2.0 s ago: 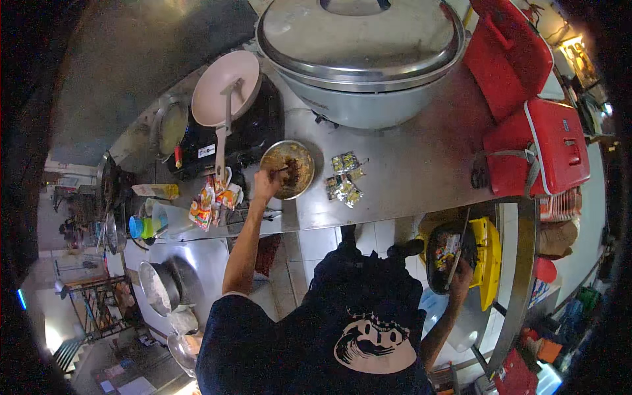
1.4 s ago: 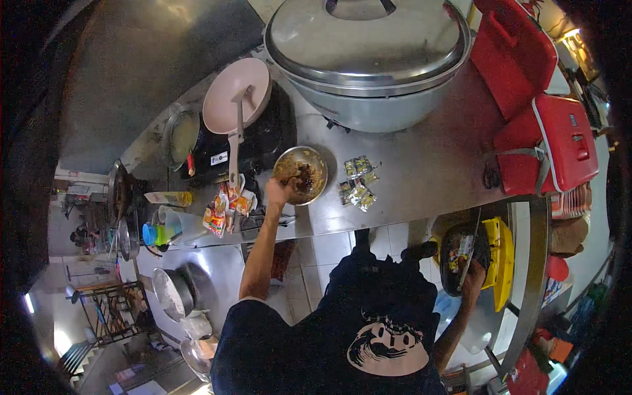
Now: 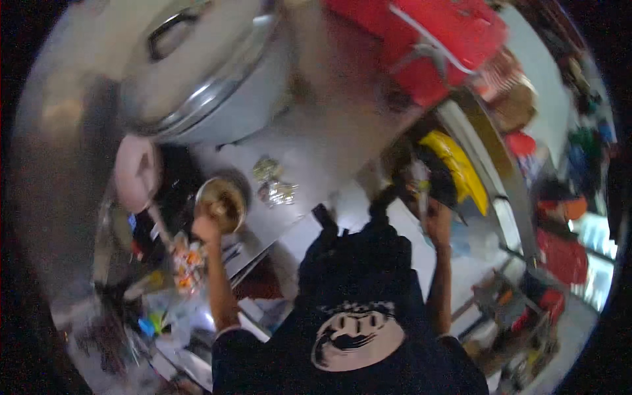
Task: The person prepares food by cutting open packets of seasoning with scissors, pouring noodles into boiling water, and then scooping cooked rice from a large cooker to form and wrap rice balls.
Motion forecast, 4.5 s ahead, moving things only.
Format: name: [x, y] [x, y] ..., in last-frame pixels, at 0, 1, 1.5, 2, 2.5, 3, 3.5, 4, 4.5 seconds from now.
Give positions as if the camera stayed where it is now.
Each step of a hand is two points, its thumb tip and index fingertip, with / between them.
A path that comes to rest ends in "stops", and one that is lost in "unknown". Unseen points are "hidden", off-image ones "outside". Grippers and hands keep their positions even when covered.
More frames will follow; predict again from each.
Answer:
large scissors with grey-white handles: [423, 197] [437, 201] [409, 191] [411, 196] [398, 163] [425, 140] [442, 155] [508, 152] [533, 203]
oil and sauce sachet strip: [270, 195] [273, 192] [266, 205] [267, 200] [326, 182] [381, 170] [403, 171] [445, 146] [489, 138]
left hand: [213, 215]/[209, 218] [281, 193]/[263, 184] [259, 211]/[256, 211] [262, 209]/[256, 215] [320, 185]/[316, 183] [381, 160]/[382, 158] [399, 154]/[403, 152] [439, 149]/[449, 144] [475, 133]/[478, 130]
right hand: [414, 207]/[420, 202] [431, 207]/[432, 209] [401, 203]/[407, 201] [402, 204]/[407, 205] [372, 202]/[375, 183] [395, 167]/[405, 162] [421, 175]/[432, 168] [476, 160]/[489, 160] [510, 234]/[530, 213]

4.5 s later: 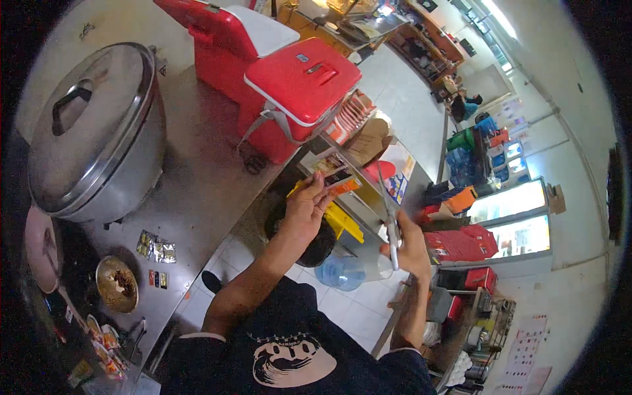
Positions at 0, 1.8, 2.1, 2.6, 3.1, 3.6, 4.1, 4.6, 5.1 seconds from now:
large scissors with grey-white handles: [390, 215] [385, 218] [385, 216] [392, 217] [357, 224] [280, 222] [287, 225] [289, 224] [282, 225]
oil and sauce sachet strip: [337, 176] [354, 193] [358, 196] [366, 202] [230, 227] [116, 291] [118, 284] [117, 287] [117, 292]
left hand: [318, 176]/[321, 173] [339, 191]/[342, 186] [342, 194]/[347, 190] [348, 196]/[357, 195] [226, 240]/[229, 227] [117, 290]/[113, 287] [115, 285]/[113, 282] [119, 284]/[112, 283] [115, 291]/[110, 285]
right hand: [374, 249]/[392, 224] [378, 246]/[398, 239] [376, 245]/[395, 238] [382, 240]/[396, 237] [351, 227]/[351, 231] [278, 230]/[285, 231] [287, 236]/[288, 237] [288, 237]/[290, 237] [281, 238]/[280, 236]

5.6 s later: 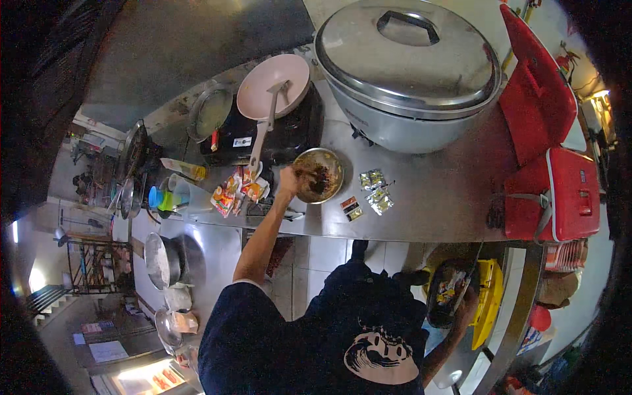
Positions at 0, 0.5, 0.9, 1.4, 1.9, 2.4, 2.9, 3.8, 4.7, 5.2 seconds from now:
oil and sauce sachet strip: [306, 177] [306, 178] [306, 177] [305, 176] [307, 177] [306, 179] [309, 179] [309, 179] [307, 176] [291, 178]
left hand: [305, 176]/[306, 169] [305, 175]/[302, 171] [301, 176]/[302, 169] [305, 173]/[306, 171] [304, 176]/[303, 173] [303, 180]/[306, 174] [309, 177]/[312, 173] [307, 179]/[310, 171] [312, 173]/[311, 167] [289, 170]/[285, 166]
right hand: [458, 286]/[460, 282] [457, 289]/[458, 287] [457, 288]/[457, 288] [457, 289]/[457, 291] [456, 291]/[456, 291] [451, 290]/[454, 287] [453, 290]/[453, 289] [455, 288]/[454, 289] [450, 288]/[452, 289] [448, 288]/[449, 293]

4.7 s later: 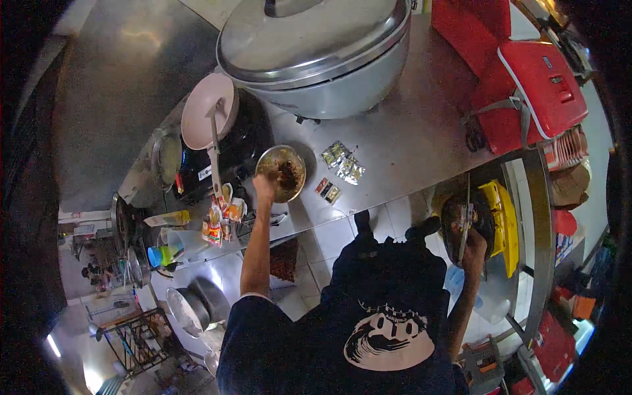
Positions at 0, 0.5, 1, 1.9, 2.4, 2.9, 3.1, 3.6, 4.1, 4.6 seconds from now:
large scissors with grey-white handles: [466, 225] [466, 224] [510, 258] [421, 153] [422, 147] stops
oil and sauce sachet strip: [275, 178] [263, 185] [449, 210] hidden hidden hidden hidden hidden hidden hidden
dark grey cloth: [246, 230] [246, 230] [246, 230] [246, 230] [246, 230] [247, 232] [246, 231] [223, 242] [208, 274] [276, 234]
black-tipped metal tongs: hidden hidden hidden [260, 224] [260, 224] [260, 224] [250, 226] [246, 226] [247, 212] [254, 213]
left hand: [278, 173]/[276, 167] [257, 179]/[252, 177] [443, 212]/[445, 206] [311, 257]/[311, 252] [299, 258]/[302, 257] [259, 242]/[251, 242] [254, 237]/[247, 239] [229, 261]/[231, 251] [196, 296]/[192, 285] [286, 253]/[277, 238]
right hand: [457, 230]/[460, 231] [453, 232]/[457, 236] [490, 265]/[491, 274] [430, 164]/[434, 153] [397, 183]/[401, 176] [277, 227]/[267, 212] [271, 220]/[262, 208] [263, 211]/[263, 204] [264, 206]/[263, 197] [292, 238]/[293, 225]

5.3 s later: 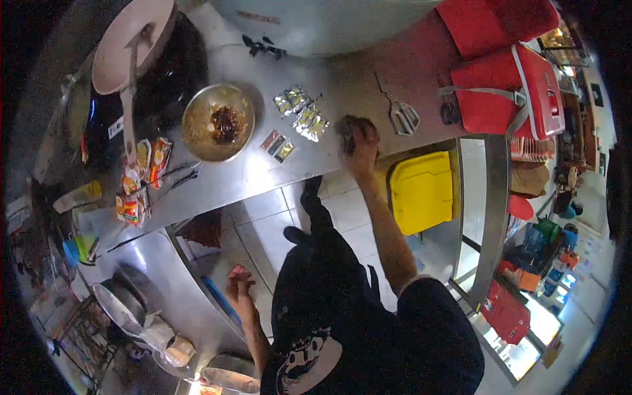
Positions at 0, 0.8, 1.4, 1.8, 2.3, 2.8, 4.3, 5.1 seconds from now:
dark grey cloth: [351, 134] [252, 247] [417, 80] [411, 80] [398, 81] stops
mesh strainer with red handle: [75, 118] [75, 118] [75, 118] [75, 118] [75, 118] [75, 118] [59, 120] [45, 136]
instant noodle packet: [129, 207] [129, 207] [129, 207] [129, 207] [129, 207] [129, 207] [144, 197] [138, 199]
left hand: [242, 275]/[241, 268] [236, 325]/[238, 321] [232, 298]/[236, 292] [221, 299]/[221, 294] [169, 263]/[172, 258] [137, 236]/[137, 230] [131, 214]/[133, 214] [129, 209]/[131, 212]
right hand: [347, 144]/[351, 123] [256, 216]/[252, 208] [430, 76]/[441, 79] [378, 101]/[389, 87] [192, 205]/[188, 193] [102, 164]/[106, 152] [92, 108]/[91, 94] [88, 124]/[84, 112]

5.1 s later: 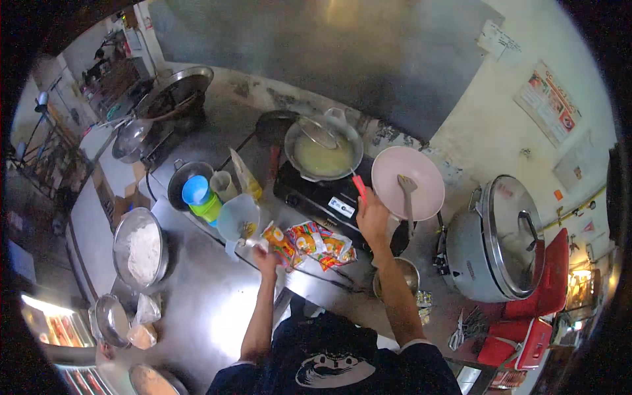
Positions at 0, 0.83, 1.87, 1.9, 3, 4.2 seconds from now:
mesh strainer with red handle: [320, 133] [353, 119] [357, 132] [359, 133] [326, 151] [326, 151]
instant noodle packet: [278, 244] [306, 143] [321, 118] [322, 115] [305, 269] [268, 266]
left hand: [272, 243]/[265, 243] [297, 136]/[290, 133] [316, 108]/[315, 105] [315, 106]/[313, 104] [292, 277]/[296, 273] [262, 268]/[259, 263]
right hand: [364, 199]/[368, 190] [376, 196]/[375, 197] [378, 205]/[383, 200] [379, 205]/[384, 200] [329, 254]/[346, 233] [295, 229]/[306, 223]

